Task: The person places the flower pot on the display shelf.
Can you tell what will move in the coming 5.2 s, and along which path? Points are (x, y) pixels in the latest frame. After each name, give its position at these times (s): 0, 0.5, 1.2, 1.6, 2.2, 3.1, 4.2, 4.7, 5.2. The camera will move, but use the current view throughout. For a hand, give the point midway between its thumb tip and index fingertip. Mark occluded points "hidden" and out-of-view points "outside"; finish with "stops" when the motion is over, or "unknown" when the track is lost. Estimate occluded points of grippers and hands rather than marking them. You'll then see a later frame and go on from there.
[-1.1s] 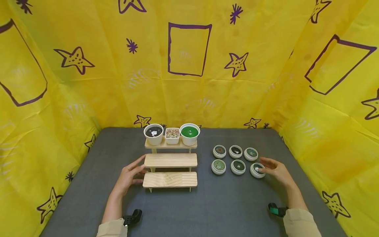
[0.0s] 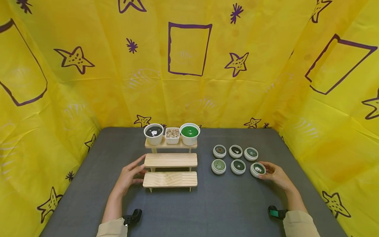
small round white pot with dark green filling: (258, 170) (258, 169) (259, 165) (256, 161) (246, 158) (222, 156) (192, 160) (175, 160) (163, 159)
right hand: (258, 170) (258, 169) (259, 165) (256, 162) (246, 159) (221, 158) (189, 162) (172, 162) (159, 159)

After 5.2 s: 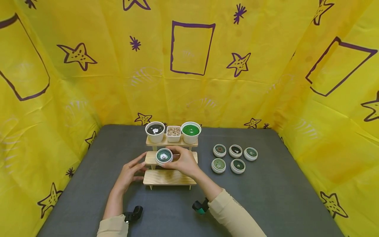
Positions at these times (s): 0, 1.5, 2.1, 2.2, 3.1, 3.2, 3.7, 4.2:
small round white pot with dark green filling: (164, 157) (157, 155) stops
right hand: (160, 157) (154, 155) (162, 157) (164, 157) (186, 157) (189, 156) (211, 151) (230, 151)

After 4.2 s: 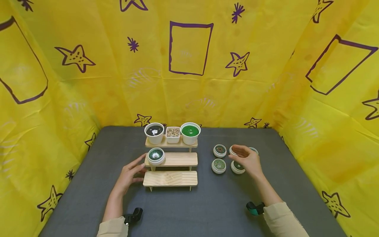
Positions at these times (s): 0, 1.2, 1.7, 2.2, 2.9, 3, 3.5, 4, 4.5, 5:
small round white pot with dark teal filling: (237, 167) (237, 167) (238, 166) (238, 166) (238, 163) (239, 163) (234, 158) (224, 154) (214, 155) (201, 157)
right hand: (230, 151) (240, 162) (239, 165) (238, 166) (238, 164) (238, 163) (234, 159) (223, 155) (213, 156) (200, 159)

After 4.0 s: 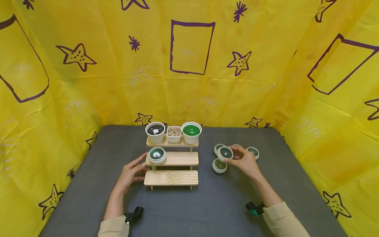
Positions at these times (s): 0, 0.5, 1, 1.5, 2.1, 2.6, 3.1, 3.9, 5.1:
small round white pot with dark teal filling: (225, 154) (215, 154) (202, 157) (190, 157) (181, 156) (177, 155) stops
right hand: (224, 155) (214, 155) (201, 158) (188, 158) (179, 157) (174, 156) (174, 156) (178, 155) (203, 153)

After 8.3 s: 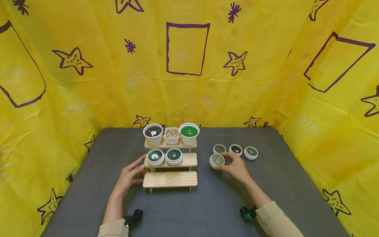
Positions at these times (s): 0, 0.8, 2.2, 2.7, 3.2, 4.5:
small round white pot with pale green filling: (217, 161) (206, 154) (192, 156) stops
right hand: (216, 162) (205, 155) (190, 156) (190, 156) (194, 156) (241, 149)

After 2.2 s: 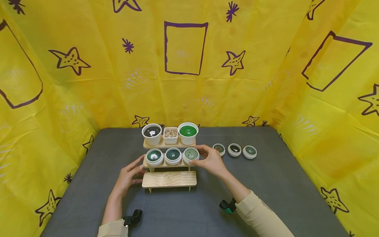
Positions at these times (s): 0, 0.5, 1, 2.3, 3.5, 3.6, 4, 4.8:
right hand: (189, 156) (189, 156) (193, 156) (240, 148) (252, 150) stops

